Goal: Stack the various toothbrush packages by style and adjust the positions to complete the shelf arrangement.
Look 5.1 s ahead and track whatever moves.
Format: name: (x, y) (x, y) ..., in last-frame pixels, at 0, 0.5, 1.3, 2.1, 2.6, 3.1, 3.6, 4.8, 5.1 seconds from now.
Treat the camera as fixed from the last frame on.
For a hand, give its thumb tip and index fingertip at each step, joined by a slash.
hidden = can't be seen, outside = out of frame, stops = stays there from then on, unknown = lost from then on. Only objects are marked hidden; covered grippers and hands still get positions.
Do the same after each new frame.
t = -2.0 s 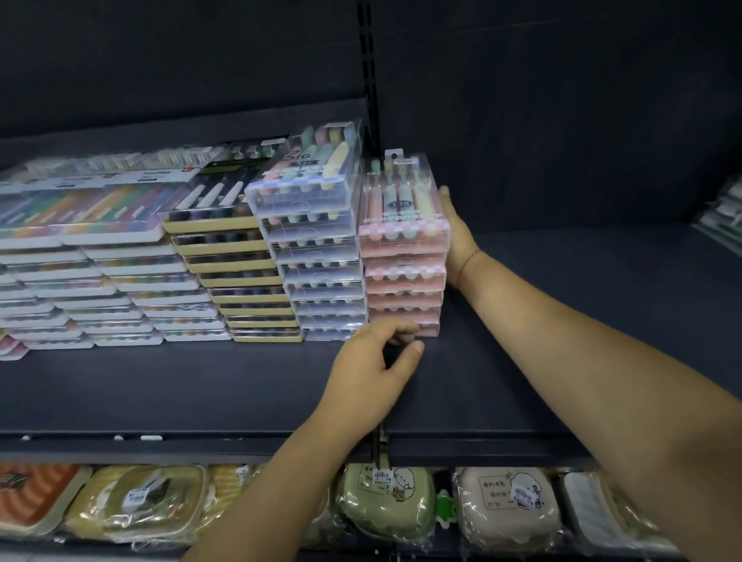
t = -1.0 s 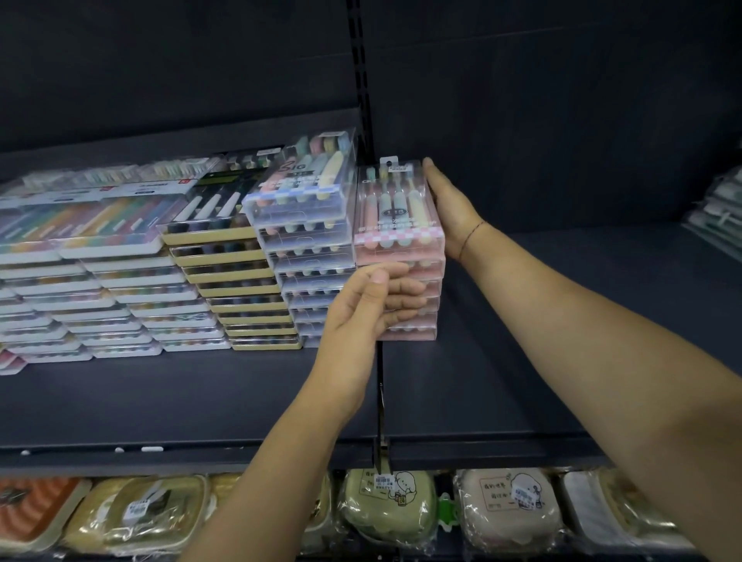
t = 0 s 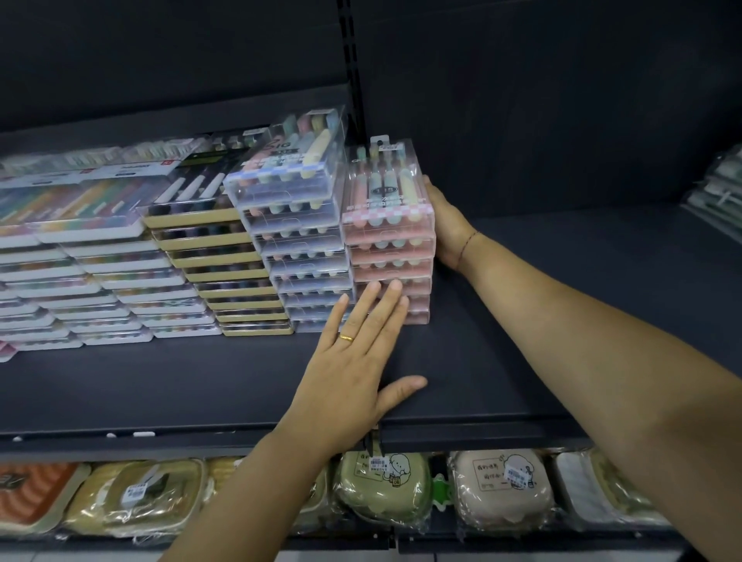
stack of pink toothbrush multipacks: (390, 228) (391, 228) (358, 235) stops
stack of green toothbrush packs: (716, 197) (716, 197) (716, 197) (686, 221) (677, 219) (680, 227) (685, 223) (423, 242) (427, 238)
single green toothbrush pack: hidden hidden outside outside outside (649, 231) stops
left hand: (426, 369)/(402, 300) (424, 391)/(412, 319) outside/(725, 262) outside outside outside outside (446, 248)/(392, 191) (462, 262)/(391, 203)
right hand: (409, 170)/(397, 188) (409, 173)/(398, 188) outside outside outside outside outside (469, 190)/(429, 212) (458, 205)/(424, 228)

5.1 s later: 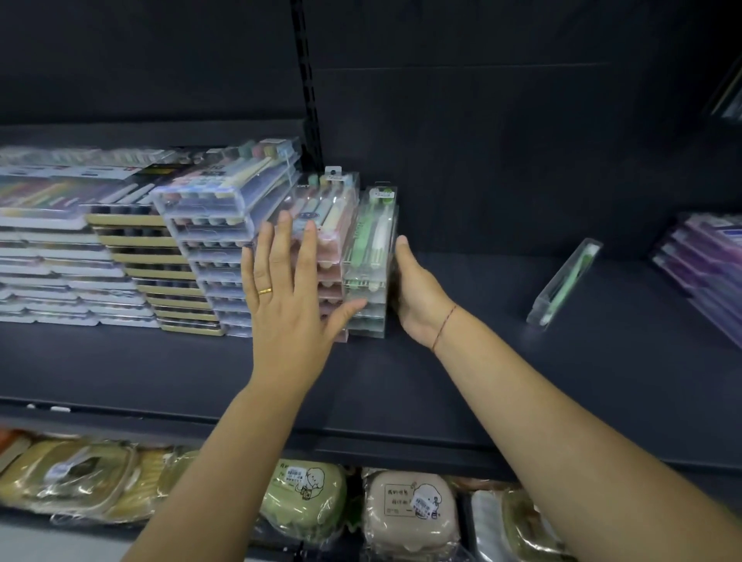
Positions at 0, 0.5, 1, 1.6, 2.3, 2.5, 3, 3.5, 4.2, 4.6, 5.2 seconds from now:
stack of green toothbrush packs: (371, 264) (370, 261) (370, 264) (369, 265) (374, 236) (374, 236) (374, 236) (374, 236) (369, 280) (369, 282) (342, 269)
single green toothbrush pack: (565, 284) (565, 284) (565, 284) (565, 284) (553, 285) (513, 264) (393, 216) (397, 221) (366, 214) stops
left hand: (363, 288)/(306, 228) (394, 365)/(381, 343) (372, 346)/(375, 335) (370, 326)/(374, 311) (412, 320)/(392, 264) (425, 314)/(396, 258) (427, 282)/(391, 236) (382, 248)/(341, 219) (372, 266)/(344, 221) (374, 265)/(344, 224) (653, 323)/(601, 272)
right hand: (390, 237)/(364, 254) (396, 213)/(391, 230) (391, 214)/(387, 228) (396, 212)/(396, 219) (548, 294)/(558, 284) (520, 275)/(515, 266) (410, 229)/(411, 224) (407, 215)/(437, 190) (382, 189)/(382, 189) (390, 190)/(376, 215) outside

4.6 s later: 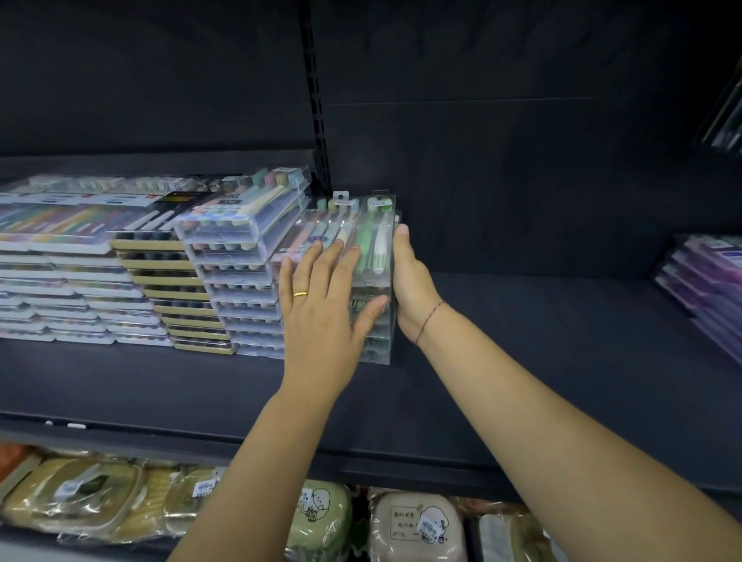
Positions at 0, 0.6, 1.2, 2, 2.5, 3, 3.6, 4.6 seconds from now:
stack of green toothbrush packs: (374, 301) (360, 288) stops
stack of purple toothbrush packs: (705, 290) (705, 290) (705, 290) (705, 306) (694, 306) (551, 310) (433, 297) (438, 298)
left hand: (380, 287)/(351, 248) (652, 344)/(601, 293) outside/(731, 300) outside/(722, 295) outside (582, 273)/(598, 293) (430, 395)/(443, 395) (446, 378)/(453, 363)
right hand: (395, 216)/(381, 237) outside outside outside outside (644, 303)/(611, 300) (480, 288)/(464, 284) (484, 245)/(465, 263)

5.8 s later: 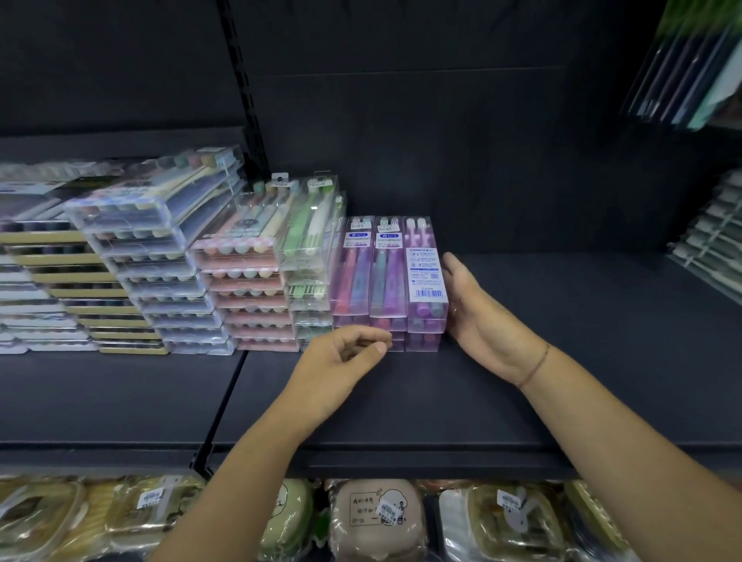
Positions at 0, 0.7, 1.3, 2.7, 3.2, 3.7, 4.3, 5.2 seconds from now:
stack of purple toothbrush packs: (390, 282) (387, 281) (387, 280) (357, 271) stops
stack of grey-green striped toothbrush packs: (711, 249) (711, 249) (711, 249) (711, 249) (711, 249) (696, 275) (710, 299) (529, 330)
short stack of grey-green striped toothbrush packs: (728, 195) (728, 195) (728, 195) (728, 195) (728, 195) (705, 209) (698, 217) (496, 243)
left hand: (383, 346)/(392, 337) (359, 329)/(367, 320) (352, 326)/(361, 321) (677, 301)/(642, 259) outside outside outside (580, 191)/(620, 265)
right hand: (441, 270)/(424, 255) (405, 341)/(430, 268) (404, 325)/(425, 271) outside outside outside outside (623, 213)/(536, 264)

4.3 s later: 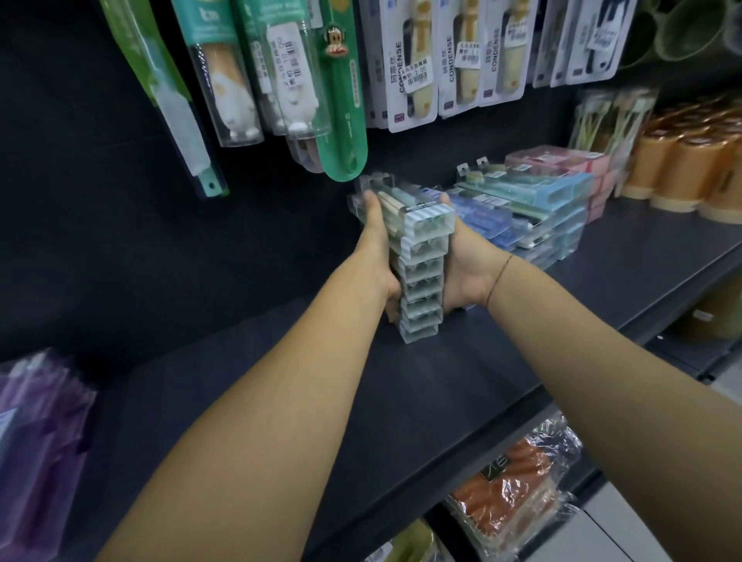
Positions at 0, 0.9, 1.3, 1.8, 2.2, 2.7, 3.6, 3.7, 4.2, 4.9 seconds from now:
stack of grey-green striped toothbrush packs: (417, 295) (214, 437) (106, 484) (89, 491) (59, 509) (50, 516) (37, 470) (37, 466) (43, 457) (44, 455)
short stack of grey-green striped toothbrush packs: (408, 218) (130, 351) outside outside outside (108, 416) (88, 460) (98, 454) (118, 434) (121, 429)
left hand: (372, 180)/(438, 215) (114, 299)/(219, 354) (18, 335)/(14, 406) outside/(7, 370) outside/(26, 350) (25, 330)/(75, 332) (61, 538)/outside (62, 536)/outside (55, 530)/outside (56, 530)/outside
right hand: (431, 193)/(373, 250) (165, 311)/(111, 399) (39, 347)/outside (23, 354)/outside outside (116, 381)/(104, 393) outside/(139, 400) (81, 557)/(148, 391) (101, 530)/(131, 408) (109, 509)/(121, 418)

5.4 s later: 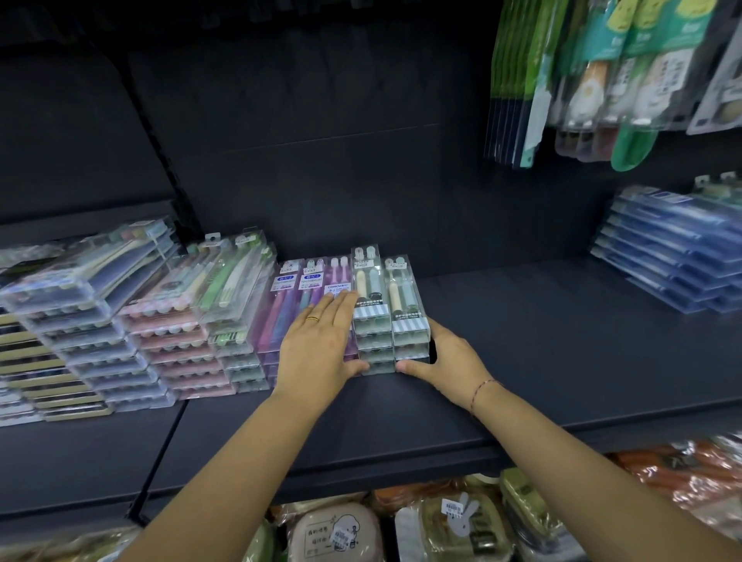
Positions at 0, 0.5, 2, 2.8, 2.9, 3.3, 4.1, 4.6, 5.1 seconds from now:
stack of grey-green striped toothbrush packs: (372, 313) (380, 287) stops
short stack of grey-green striped toothbrush packs: (407, 315) (407, 298) stops
stack of blue toothbrush packs: (667, 248) (667, 248) (658, 255) (592, 283) (564, 288) (479, 300) (448, 295) stops
left hand: (374, 361)/(351, 283) (615, 297)/(569, 250) (640, 222)/(626, 252) (601, 232)/(631, 266) (574, 238)/(601, 274) (468, 248)/(506, 282) (437, 342)/(392, 263) (446, 349)/(403, 292) (439, 358)/(398, 305)
right hand: (395, 362)/(400, 314) (665, 305)/(700, 282) outside/(707, 251) (642, 248)/(593, 265) (608, 254)/(563, 272) (519, 260)/(473, 282) (468, 352)/(464, 301) (464, 351)/(466, 313) (467, 354)/(470, 316)

